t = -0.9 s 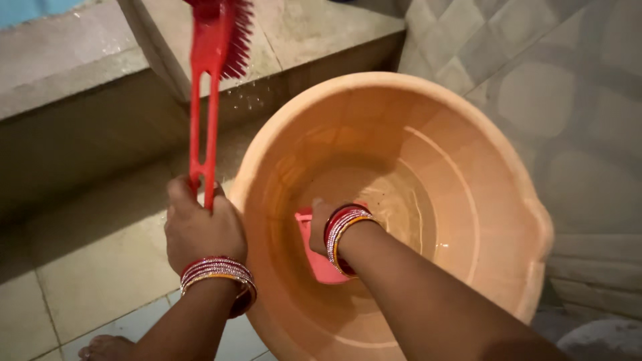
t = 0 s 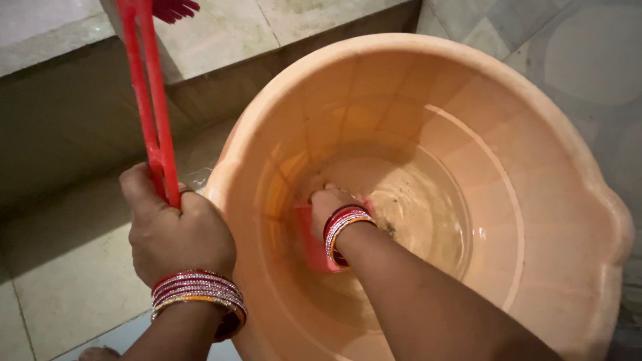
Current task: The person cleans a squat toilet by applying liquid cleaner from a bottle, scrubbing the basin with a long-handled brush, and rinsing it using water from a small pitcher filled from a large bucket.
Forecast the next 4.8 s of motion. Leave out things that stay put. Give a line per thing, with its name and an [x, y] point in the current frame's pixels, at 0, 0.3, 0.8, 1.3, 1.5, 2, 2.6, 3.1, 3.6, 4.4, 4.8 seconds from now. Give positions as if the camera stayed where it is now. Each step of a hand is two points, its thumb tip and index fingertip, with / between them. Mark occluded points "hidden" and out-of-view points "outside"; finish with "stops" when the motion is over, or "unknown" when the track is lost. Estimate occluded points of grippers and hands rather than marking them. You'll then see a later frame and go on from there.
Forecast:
red long-handled toilet brush: [152, 110] [143, 114] [85, 79] outside outside outside outside outside outside [31, 48] outside
small pink plastic pitcher: [321, 236] [318, 182] [273, 97] outside hidden outside outside outside outside outside outside
left hand: [180, 204]/[157, 171] [167, 198]/[146, 170] [107, 168]/[87, 158] outside outside outside outside outside outside [31, 90]/[39, 94] outside
right hand: [330, 245]/[324, 225] [321, 207]/[315, 205] [294, 167]/[286, 168] outside outside outside outside outside outside outside outside

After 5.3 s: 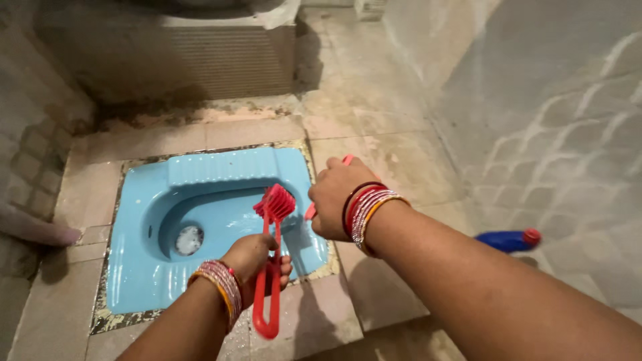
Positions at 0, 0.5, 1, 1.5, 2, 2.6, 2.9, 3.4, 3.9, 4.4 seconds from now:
red long-handled toilet brush: [271, 251] [377, 251] [506, 287] [513, 255] [516, 247] [516, 235] [526, 247] [525, 250] [503, 248] [503, 248]
small pink plastic pitcher: [336, 196] [481, 271] [606, 347] [607, 334] [588, 322] [591, 331] [590, 329] [579, 356] outside outside
left hand: [275, 243]/[281, 253] [372, 235]/[386, 254] [511, 293]/[510, 282] [534, 265]/[492, 248] [521, 260]/[492, 234] [525, 239]/[504, 217] [529, 249]/[501, 221] [510, 269]/[481, 250] [479, 342]/[466, 332] [469, 359]/[457, 351]
right hand: [320, 218]/[329, 207] [465, 273]/[472, 257] [594, 335]/[598, 325] [603, 320]/[611, 315] [587, 317]/[592, 311] [594, 324]/[594, 313] [591, 326]/[595, 315] [580, 342]/[581, 336] outside outside

